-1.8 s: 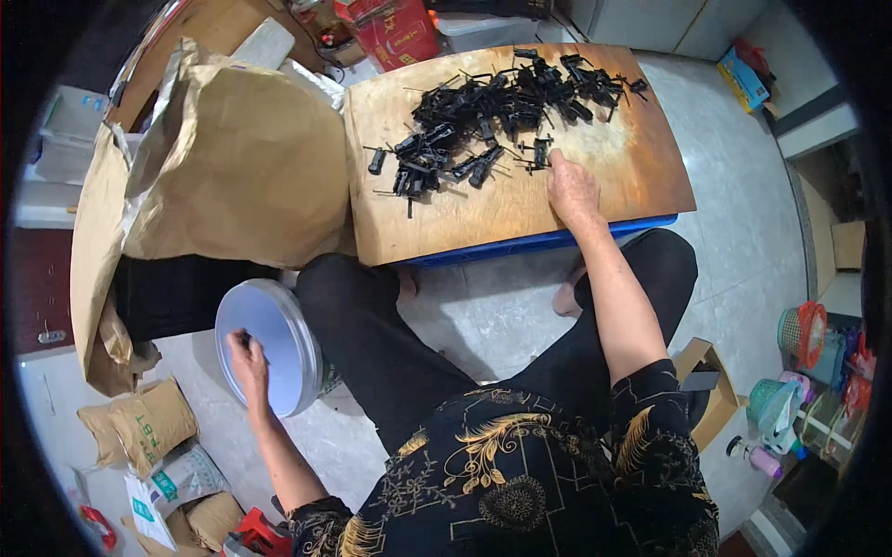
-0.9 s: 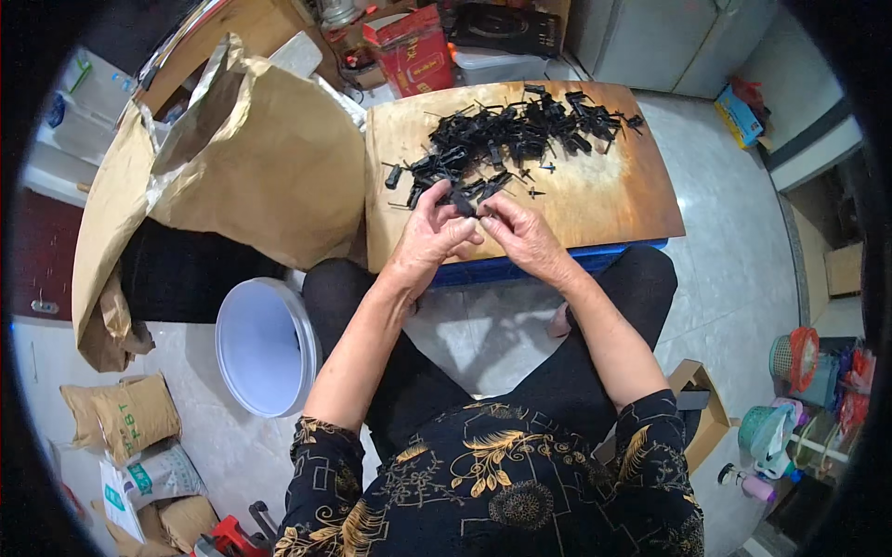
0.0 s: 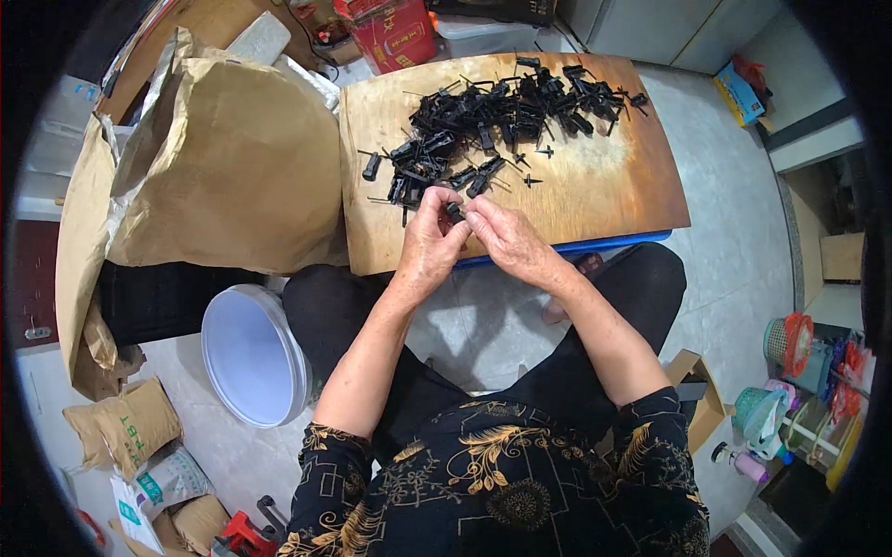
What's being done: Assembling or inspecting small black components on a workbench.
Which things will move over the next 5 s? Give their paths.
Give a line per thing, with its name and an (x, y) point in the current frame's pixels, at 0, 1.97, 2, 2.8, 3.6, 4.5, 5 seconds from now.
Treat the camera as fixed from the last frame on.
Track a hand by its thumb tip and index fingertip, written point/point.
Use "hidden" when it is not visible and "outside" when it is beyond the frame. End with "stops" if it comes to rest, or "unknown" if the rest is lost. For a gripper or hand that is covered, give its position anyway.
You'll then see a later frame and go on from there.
small black plastic component: (454, 213) (463, 240) (464, 240) (463, 202) (457, 204) (447, 236) hidden
small black plastic component: (492, 166) (492, 166) (492, 166) (492, 166) (492, 166) (520, 151) (462, 207)
left hand: (471, 222)/(459, 203) (463, 227)/(469, 216) (465, 229)/(470, 216) (464, 215)/(465, 190) (457, 212)/(460, 190) (444, 200)/(446, 214) (479, 228)/(448, 176)
right hand: (472, 217)/(470, 215) (470, 226)/(466, 225) (469, 226)/(466, 226) (476, 208)/(462, 201) (464, 202)/(455, 195) (535, 158)/(540, 166) (486, 217)/(498, 230)

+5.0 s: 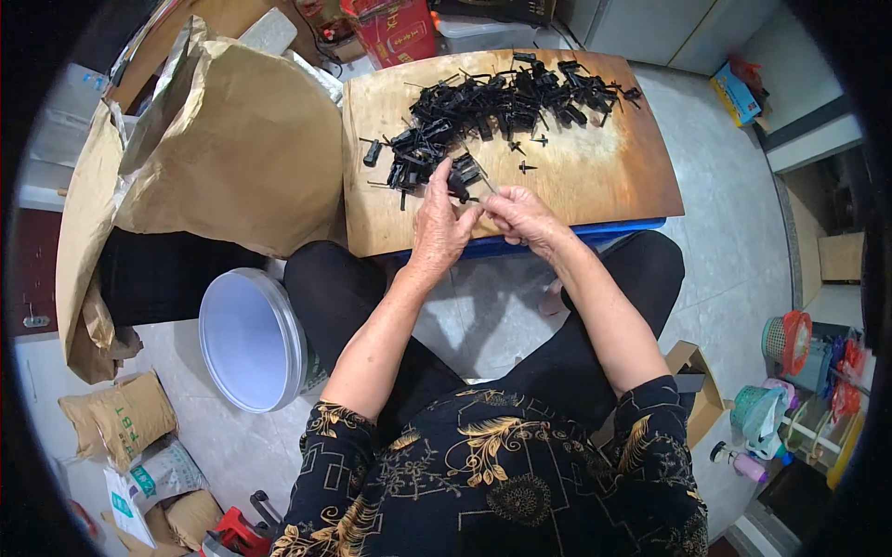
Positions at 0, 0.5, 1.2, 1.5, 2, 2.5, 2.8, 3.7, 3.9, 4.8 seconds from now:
small black plastic component: hidden hidden hidden hidden (433, 225) (438, 242) hidden hidden hidden (219, 323)
small black plastic component: (459, 188) (458, 195) (459, 197) (457, 200) (433, 179) (465, 211) (475, 203) (471, 186) (468, 188) (220, 317)
left hand: (475, 211)/(446, 160) (470, 207)/(462, 174) (471, 211)/(465, 190) (468, 209)/(461, 190) (447, 186)/(441, 166) (460, 203)/(476, 184) (475, 211)/(482, 189) (471, 201)/(472, 177) (469, 202)/(470, 178) (227, 320)/(224, 310)
right hand: (482, 199)/(493, 212) (480, 191)/(478, 214) (474, 200)/(474, 206) (469, 202)/(473, 207) (468, 190)/(465, 192) (475, 196)/(468, 196) (475, 199)/(469, 198) (476, 194)/(464, 189) (474, 194)/(463, 189) (477, 183)/(474, 170)

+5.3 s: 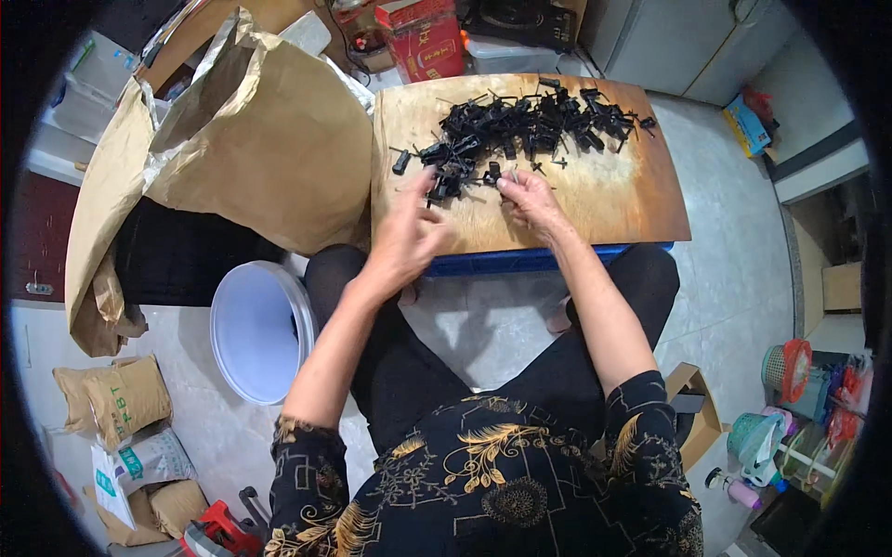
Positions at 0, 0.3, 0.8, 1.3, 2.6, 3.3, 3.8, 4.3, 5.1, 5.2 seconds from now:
small black plastic component: (492, 174) (497, 188) (491, 187) (488, 187) (492, 184) (486, 187) (479, 183) (489, 202) stops
left hand: (442, 226)/(426, 172) (505, 211)/(490, 169) (495, 203)/(496, 178) (493, 203)/(496, 178) (491, 196)/(494, 178) (486, 200)/(489, 183) (481, 196)/(479, 174) (484, 202)/(489, 183) (493, 216)/(491, 200) (494, 217)/(490, 203)
right hand: (498, 182)/(500, 185) (498, 195)/(495, 199) (501, 191)/(486, 185) (497, 193)/(487, 187) (499, 190)/(488, 184) (491, 190)/(481, 184) (489, 193)/(484, 188) (503, 199)/(500, 197) (499, 204)/(493, 223) (497, 207)/(491, 223)

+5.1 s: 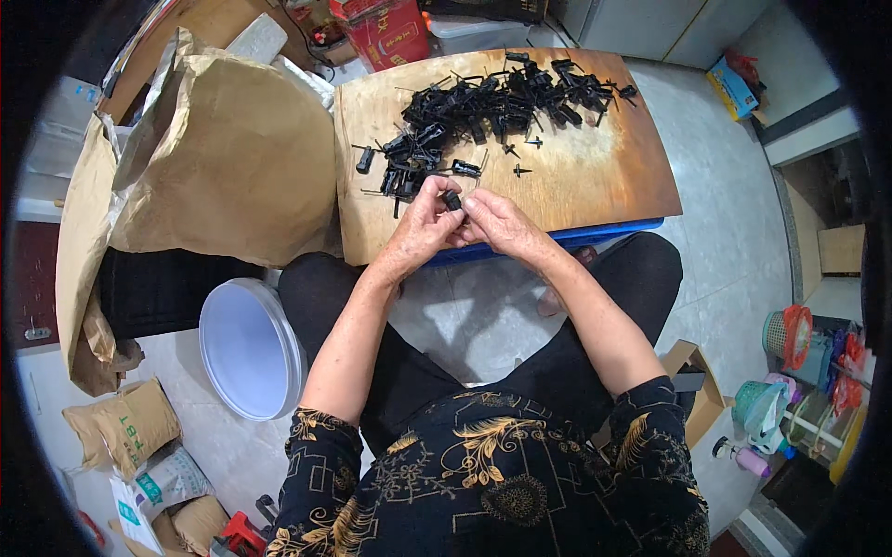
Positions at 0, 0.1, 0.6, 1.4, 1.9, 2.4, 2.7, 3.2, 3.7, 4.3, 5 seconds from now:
small black plastic component: (452, 201) (452, 200) (446, 197) (441, 233) (439, 237) (437, 241) hidden hidden hidden hidden (435, 246)
small black plastic component: (466, 168) (466, 168) (466, 168) (480, 173) (465, 189) (448, 191) (453, 194) (452, 207) (455, 209) (444, 186) (464, 220)
left hand: (464, 210)/(460, 192) (464, 210)/(459, 195) (455, 207)/(448, 191) (450, 208)/(448, 196) (482, 214)/(463, 172) (469, 201)/(456, 177) (470, 203)/(460, 183) (469, 217)/(461, 201) (469, 220)/(459, 203) (459, 193)/(451, 174) (461, 209)/(478, 193)
right hand: (468, 196)/(464, 216) (467, 199)/(463, 217) (456, 200)/(457, 211) (484, 179)/(499, 178) (476, 194)/(473, 213) (471, 190)/(462, 195) (472, 192)/(465, 202) (467, 211)/(473, 226) (468, 212)/(472, 229) (462, 187)/(458, 199) (468, 205)/(455, 201)

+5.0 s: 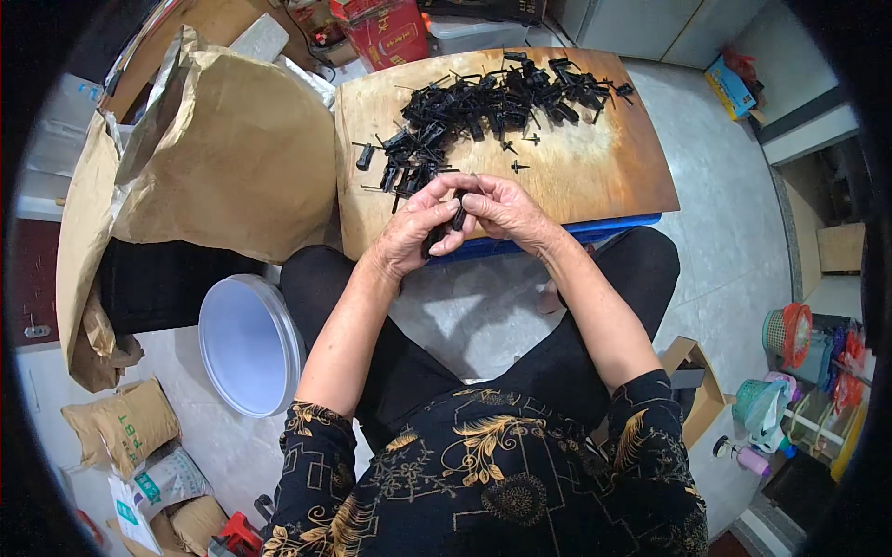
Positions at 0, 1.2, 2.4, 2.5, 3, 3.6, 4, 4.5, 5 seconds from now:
small black plastic component: (460, 213) (457, 179) hidden hidden hidden hidden hidden hidden hidden
small black plastic component: hidden hidden hidden (434, 160) (458, 159) (446, 182) (434, 174) (440, 179) (442, 190)
left hand: (457, 203)/(474, 187) (460, 194)/(458, 168) (224, 314)/(211, 296) (275, 256)/(264, 234) (459, 188)/(435, 141) (448, 198)/(446, 154) (449, 187)/(433, 153) (457, 193)/(449, 170) (456, 204)/(449, 183)
right hand: (464, 198)/(451, 195) (462, 183)/(452, 184) (439, 165)/(447, 159) (449, 157)/(456, 156) (479, 167)/(481, 179) (461, 181)/(462, 204) (473, 165)/(459, 185) (458, 177)/(454, 192) (453, 190)/(452, 203)

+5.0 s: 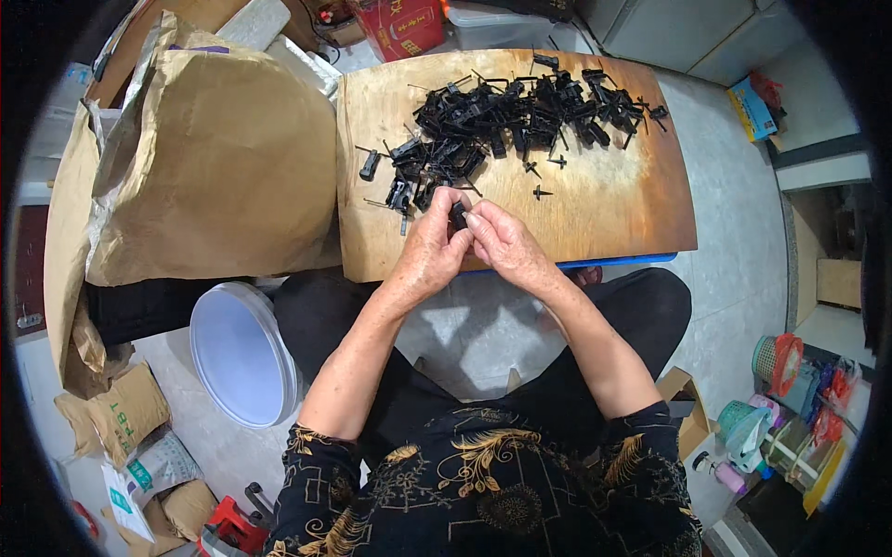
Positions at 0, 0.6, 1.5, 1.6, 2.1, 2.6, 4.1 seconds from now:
small black plastic component: (457, 216) (436, 200) (475, 224) (467, 213) (469, 202) (463, 196) (457, 205)
left hand: (471, 233)/(465, 210) (444, 202)/(445, 179) (475, 235)/(484, 203) (467, 227)/(474, 195) (466, 217)/(474, 188) (458, 210)/(464, 182) (457, 208)/(460, 187)
right hand: (469, 218)/(467, 231) (478, 209)/(471, 208) (482, 210)/(473, 211) (488, 208)/(471, 217) (479, 211)/(462, 201) (470, 206)/(455, 194) (476, 231)/(464, 211)

